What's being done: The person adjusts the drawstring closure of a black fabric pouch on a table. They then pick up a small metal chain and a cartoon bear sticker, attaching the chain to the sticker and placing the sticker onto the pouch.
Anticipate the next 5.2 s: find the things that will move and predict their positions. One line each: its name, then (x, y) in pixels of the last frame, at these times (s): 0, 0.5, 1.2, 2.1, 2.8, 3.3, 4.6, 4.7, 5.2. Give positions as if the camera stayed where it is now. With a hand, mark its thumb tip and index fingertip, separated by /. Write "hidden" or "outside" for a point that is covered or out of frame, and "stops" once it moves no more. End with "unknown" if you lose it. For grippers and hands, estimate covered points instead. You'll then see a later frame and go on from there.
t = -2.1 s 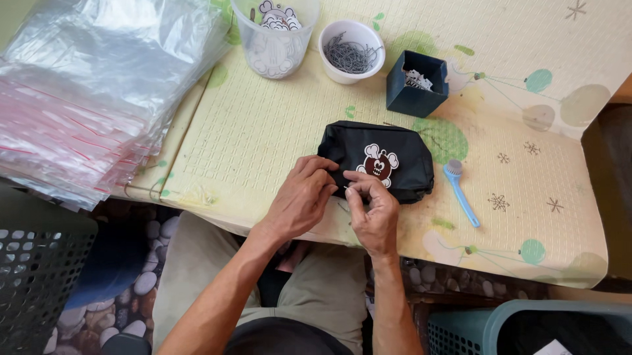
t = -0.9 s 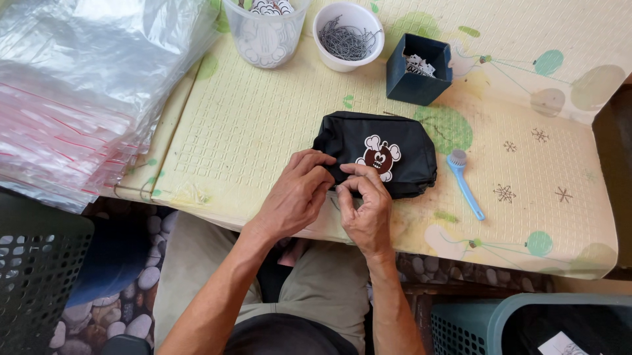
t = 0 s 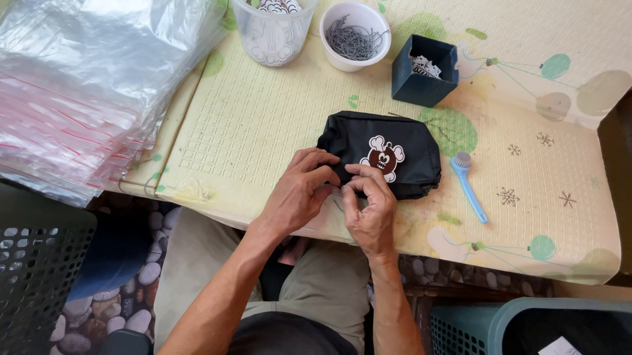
small metal chain: (338, 197) (338, 193) (336, 194) (339, 189) (346, 183) (348, 176) (352, 176) (352, 177) hidden
left hand: (335, 186)/(336, 186) (335, 186)/(335, 184) (333, 181)/(329, 184) (333, 185)/(332, 183) (342, 170)/(339, 175) (342, 163)/(338, 169) (351, 170)/(346, 171) (349, 167)/(346, 170) (367, 147)/(370, 135)
right hand: (347, 184)/(347, 191) (342, 184)/(343, 189) (337, 193)/(335, 195) (345, 187)/(344, 181) (349, 184)/(347, 181) (343, 176)/(342, 173) (353, 179)/(349, 180) (355, 179)/(351, 180) (356, 177)/(356, 179)

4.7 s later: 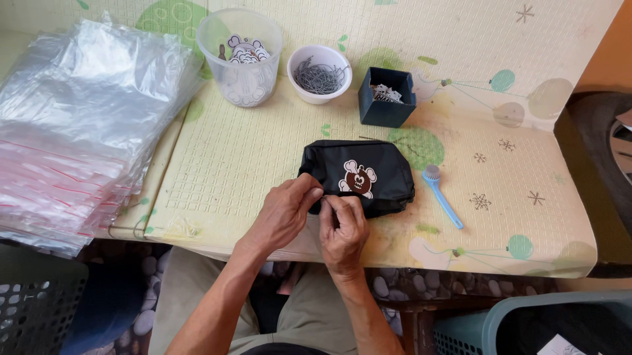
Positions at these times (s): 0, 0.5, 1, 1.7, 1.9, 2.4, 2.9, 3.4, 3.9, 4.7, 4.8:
brown and white cartoon bear tag: (357, 180) (357, 180) (358, 145) (314, 175) (306, 189) (308, 188) (315, 187) (316, 188) (306, 201) stops
left hand: (321, 189)/(320, 192) (337, 169)/(338, 158) (359, 153)/(357, 146) (304, 183)/(314, 174) (307, 188)/(314, 178) (308, 185)/(311, 177) (312, 191)/(319, 192) (312, 194)/(319, 193) (314, 188)/(307, 178) stops

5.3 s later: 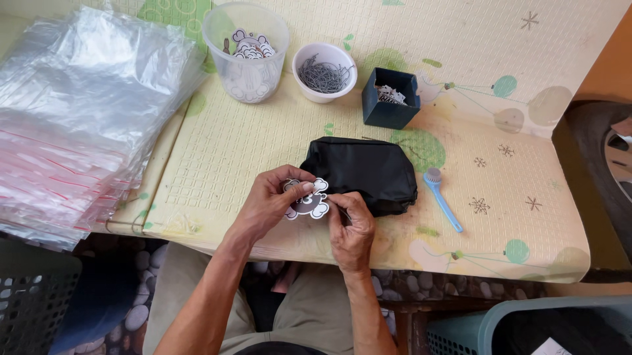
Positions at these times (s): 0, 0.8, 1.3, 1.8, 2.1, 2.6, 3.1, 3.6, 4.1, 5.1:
brown and white cartoon bear tag: (305, 199) (310, 207) (290, 176) (311, 182) (314, 183) (312, 179) (313, 180) (314, 180) (313, 179) (312, 202)
left hand: (314, 187)/(314, 182) (320, 197)/(317, 192) (292, 178)/(300, 169) (322, 201)/(323, 190) (322, 197)/(326, 196) (316, 192)/(314, 195) (319, 196)/(314, 197) (320, 197)/(314, 198) (320, 195)/(315, 196) (311, 209)/(322, 197)

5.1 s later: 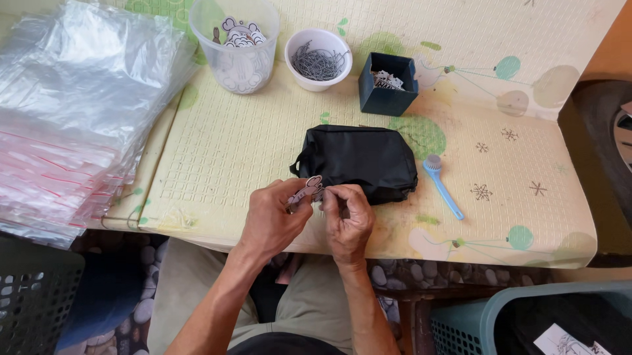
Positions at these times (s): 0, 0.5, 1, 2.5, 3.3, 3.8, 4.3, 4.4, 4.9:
brown and white cartoon bear tag: (305, 192) (308, 197) (318, 193) (312, 203) (316, 209) (309, 208) (311, 192) (311, 188) (313, 172)
left hand: (305, 199)/(315, 186) (308, 201)/(320, 185) (306, 205)/(322, 188) (313, 208)/(326, 188) (317, 190)/(317, 170) (318, 188)/(316, 164) (335, 197)/(342, 187) (333, 194)/(341, 185) (321, 184)/(317, 184)
right hand: (329, 188)/(326, 192) (326, 189)/(326, 192) (325, 190)/(326, 193) (322, 193)/(322, 195) (323, 192)/(321, 191) (322, 193)/(320, 191) (334, 197)/(335, 193) (333, 193)/(334, 191) (342, 186)/(342, 181)

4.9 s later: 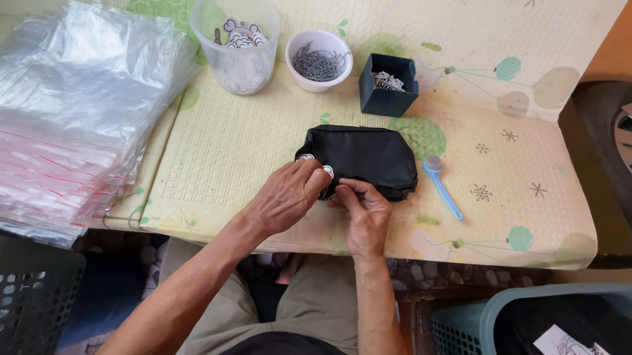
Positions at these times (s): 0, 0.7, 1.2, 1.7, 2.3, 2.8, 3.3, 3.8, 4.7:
small metal chain: (332, 198) (325, 203) (323, 205) (321, 197) (319, 187) (321, 188) (322, 188) (332, 196) (324, 191)
left hand: (321, 185)/(318, 185) (310, 185)/(312, 188) (306, 184)/(311, 189) (302, 188)/(309, 189) (306, 188)/(309, 193) (314, 186)/(307, 174) (311, 184)/(306, 168) (314, 186)/(313, 180) (315, 184)/(311, 175)
right hand: (342, 187)/(343, 182) (317, 207)/(328, 200) (323, 208)/(326, 208) (329, 222)/(322, 217) (315, 191)/(313, 189) (317, 192)/(318, 193) (321, 190)/(320, 192) (341, 197)/(326, 182) (322, 196)/(324, 183)

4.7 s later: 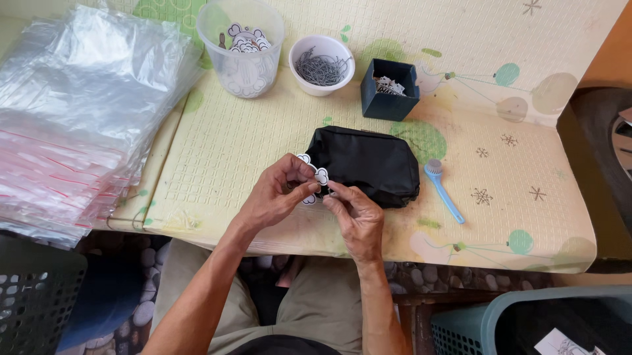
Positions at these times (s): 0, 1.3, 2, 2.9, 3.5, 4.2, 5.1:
left hand: (318, 187)/(314, 178) (313, 191)/(313, 176) (316, 196)/(307, 179) (316, 194)/(316, 165) (322, 196)/(324, 175) (326, 206)/(329, 169) (319, 195)/(320, 195)
right hand: (325, 199)/(327, 186) (318, 197)/(319, 197) (318, 195)/(321, 198) (318, 199)/(331, 190) (319, 199)/(327, 187) (327, 195)/(330, 195) (338, 206)/(332, 211)

